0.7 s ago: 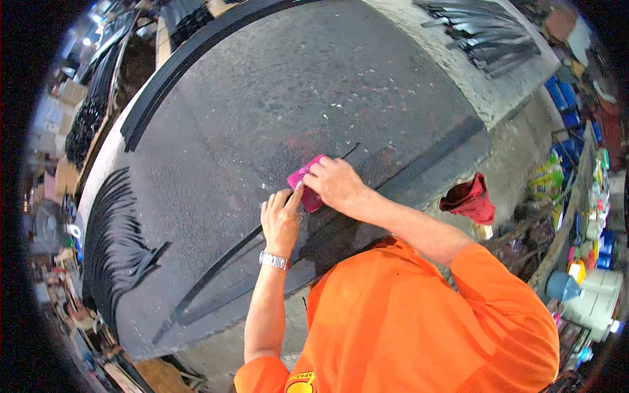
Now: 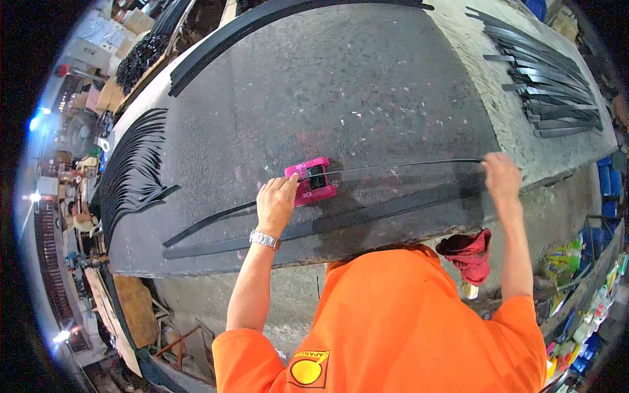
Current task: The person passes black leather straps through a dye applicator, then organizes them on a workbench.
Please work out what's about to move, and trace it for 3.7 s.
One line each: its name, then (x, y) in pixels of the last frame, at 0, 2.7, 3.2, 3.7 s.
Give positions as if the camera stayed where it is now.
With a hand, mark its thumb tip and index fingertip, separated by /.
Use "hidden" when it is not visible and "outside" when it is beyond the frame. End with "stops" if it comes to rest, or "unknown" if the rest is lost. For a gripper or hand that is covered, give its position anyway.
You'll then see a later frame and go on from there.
long black leather strap: (329, 173) (282, 156) (242, 184) (220, 201)
left hand: (297, 186)/(296, 176) (108, 204)/(106, 199) unknown
right hand: (486, 163)/(489, 161) (528, 190)/(529, 183) unknown

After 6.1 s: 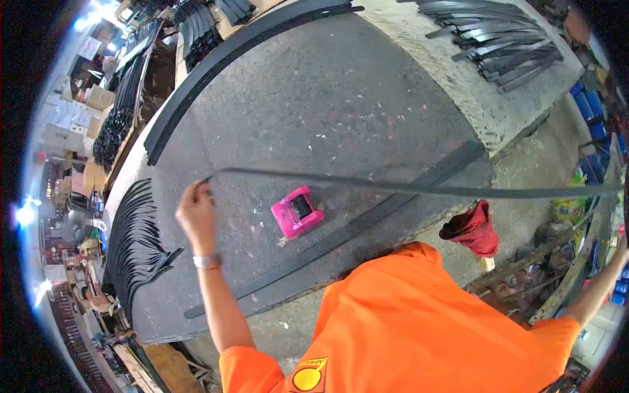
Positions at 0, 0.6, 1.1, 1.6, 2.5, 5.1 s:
long black leather strap: (393, 187) (277, 143) (306, 145) stops
left hand: (189, 192)/(191, 187) (191, 270)/(194, 266) (225, 262)/(209, 261) (229, 259)/(209, 260) (222, 260)/(212, 260) unknown

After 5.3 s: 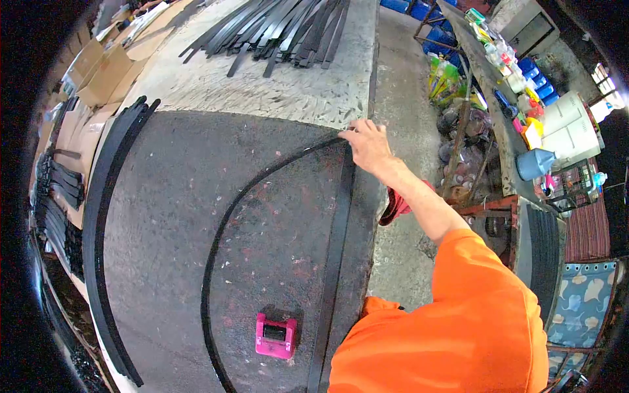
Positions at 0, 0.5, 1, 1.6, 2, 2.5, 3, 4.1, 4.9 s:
long black leather strap: (213, 251) (213, 251) (213, 251) (228, 272) (200, 264) (112, 234) (117, 224) stops

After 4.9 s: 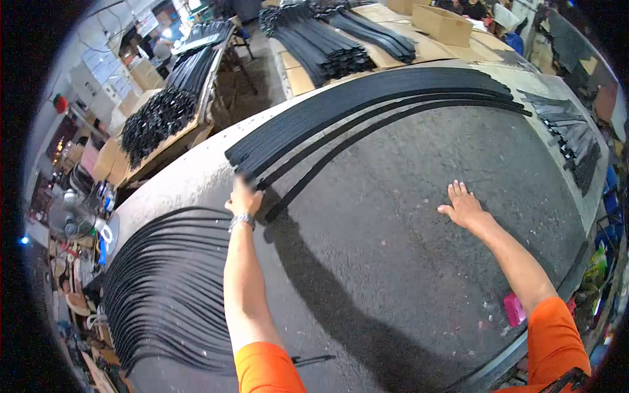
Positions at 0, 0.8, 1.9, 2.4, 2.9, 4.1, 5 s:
left hand: (256, 193)/(242, 175) (276, 204)/(265, 177) (384, 318)/(360, 288) (381, 321)/(362, 293) (445, 354)/(422, 349) (552, 329)/(552, 316) (566, 289)/(567, 280)

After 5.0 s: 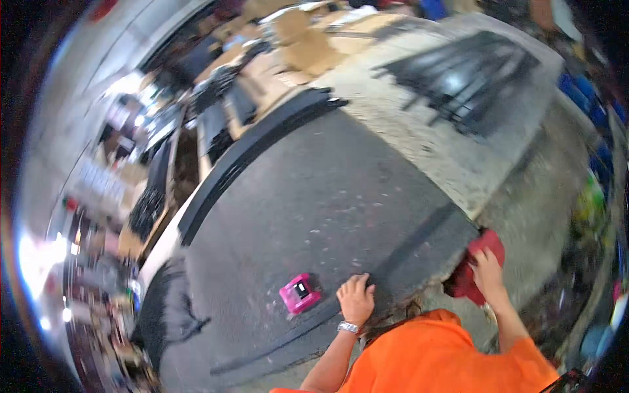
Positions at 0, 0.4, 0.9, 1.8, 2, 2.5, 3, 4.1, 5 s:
long black leather strap: (334, 309) (334, 309) (334, 309) (334, 309) (334, 309) (332, 317) (343, 310) (329, 134) (301, 142)
left hand: (373, 287)/(366, 276) (370, 288)/(364, 276) (360, 296)/(349, 279) (154, 387)/(150, 384) outside/(154, 381) (285, 344)/(272, 334) (224, 364)/(223, 363) (73, 299)/(71, 301) (78, 311)/(77, 314)
right hand: (473, 264)/(477, 250) (473, 286)/(485, 264) (475, 263)/(482, 239) (392, 275)/(385, 255) (404, 270)/(391, 253) (409, 256)/(399, 246) (427, 240)/(425, 233) (300, 280)/(300, 277) (296, 286)/(298, 284)

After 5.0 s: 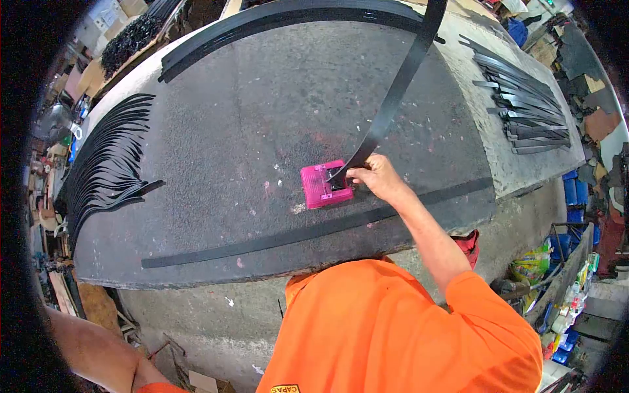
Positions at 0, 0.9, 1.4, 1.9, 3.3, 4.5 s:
long black leather strap: (425, 39) (162, 257) (204, 231) (227, 217) (214, 215) (398, 171)
right hand: (348, 172)/(348, 170) (473, 170)/(472, 162) (415, 198)/(413, 189) (409, 210)/(408, 201) (287, 202)/(285, 196) (506, 179)/(507, 176)

